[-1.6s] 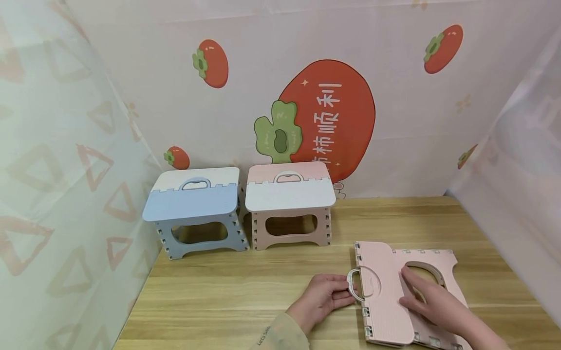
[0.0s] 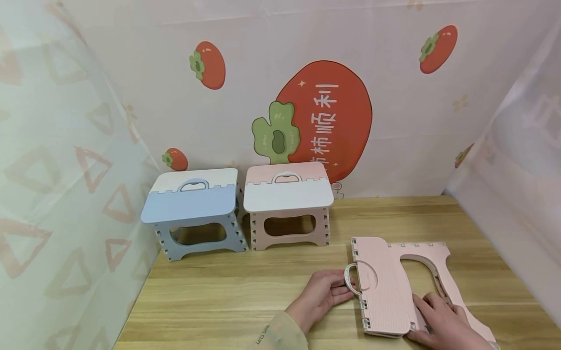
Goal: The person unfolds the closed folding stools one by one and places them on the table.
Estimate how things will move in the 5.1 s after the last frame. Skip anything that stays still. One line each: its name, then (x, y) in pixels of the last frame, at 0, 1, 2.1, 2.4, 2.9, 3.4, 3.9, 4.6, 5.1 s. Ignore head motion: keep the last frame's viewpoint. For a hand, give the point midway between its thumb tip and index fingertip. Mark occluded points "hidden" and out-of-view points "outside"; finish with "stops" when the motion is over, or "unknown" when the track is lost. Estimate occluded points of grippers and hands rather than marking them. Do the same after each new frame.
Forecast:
pink and white folding stool: (408, 288) (405, 280) (404, 281) (405, 281) (402, 277) (399, 274) (396, 271) (392, 266) (389, 263)
left hand: (345, 276) (344, 271) (344, 273) (345, 271) (346, 266) (347, 261) (348, 255) (346, 247) (347, 242)

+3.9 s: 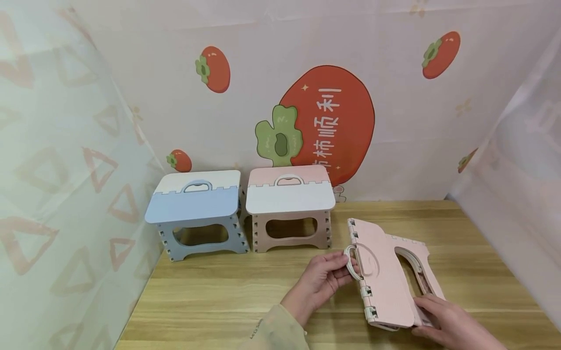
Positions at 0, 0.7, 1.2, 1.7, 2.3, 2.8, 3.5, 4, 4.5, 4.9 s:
pink and white folding stool: (397, 275) (393, 270) (390, 267) (386, 264) (384, 261) (382, 259) (377, 256) (377, 255) (375, 252) (374, 251)
left hand: (349, 258) (347, 250) (348, 245) (351, 237) (354, 234) (354, 229) (353, 226) (355, 225) (357, 221) (358, 218)
right hand: (408, 321) (401, 319) (398, 317) (394, 317) (390, 317) (388, 314) (384, 312) (383, 311) (379, 305) (375, 302)

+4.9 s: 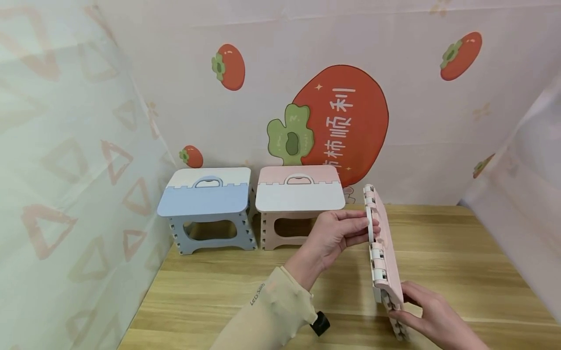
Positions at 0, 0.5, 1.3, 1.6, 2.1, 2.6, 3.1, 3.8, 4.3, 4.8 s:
left hand: (369, 220) (372, 217) (374, 214) (372, 210) (368, 207) (362, 210) (356, 249) (380, 299) stops
right hand: (383, 306) (382, 302) (379, 298) (377, 295) (376, 294) (377, 294) (378, 297) stops

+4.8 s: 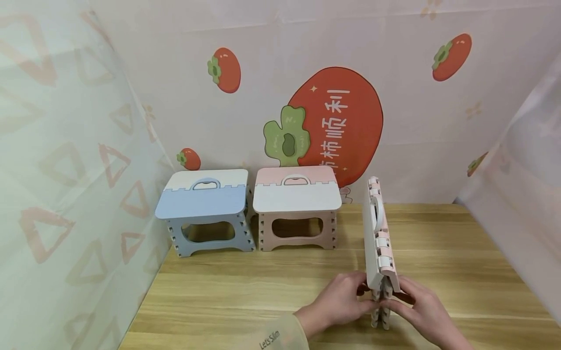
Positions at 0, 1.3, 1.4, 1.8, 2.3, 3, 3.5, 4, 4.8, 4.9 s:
pink and white folding stool: (379, 247) (387, 247) (388, 247) stops
left hand: (376, 300) (372, 292) (371, 291) (369, 291) (369, 291) (367, 289) (365, 288) stops
right hand: (378, 295) (389, 291) (390, 291) (391, 292) (395, 290) (399, 289) (401, 289) (403, 288) stops

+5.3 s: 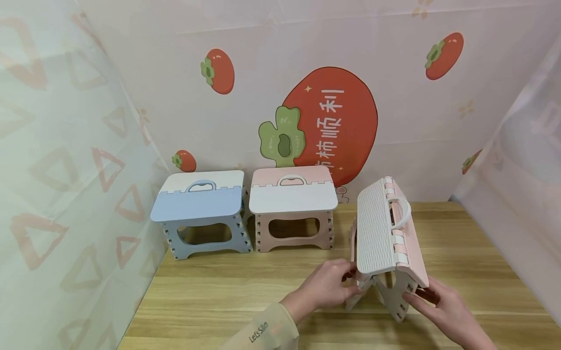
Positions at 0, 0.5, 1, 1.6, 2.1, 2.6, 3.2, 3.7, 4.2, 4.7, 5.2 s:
left hand: (358, 284) (357, 284) (356, 283) (355, 282) (354, 281) (354, 280) (351, 281) (351, 280) (354, 280) (343, 255) (361, 243)
right hand: (403, 287) (405, 287) (407, 287) (410, 287) (412, 286) (413, 287) (415, 287) (416, 287) (417, 287) (439, 269) (433, 251)

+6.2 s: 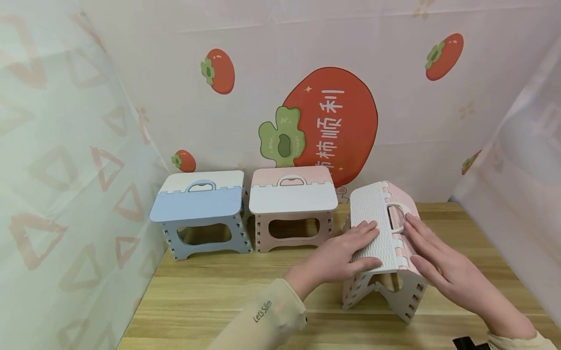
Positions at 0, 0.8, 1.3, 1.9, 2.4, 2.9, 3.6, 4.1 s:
right hand: (407, 244) (407, 247) (407, 249) (406, 251) (405, 252) (403, 251) (396, 266) (387, 272)

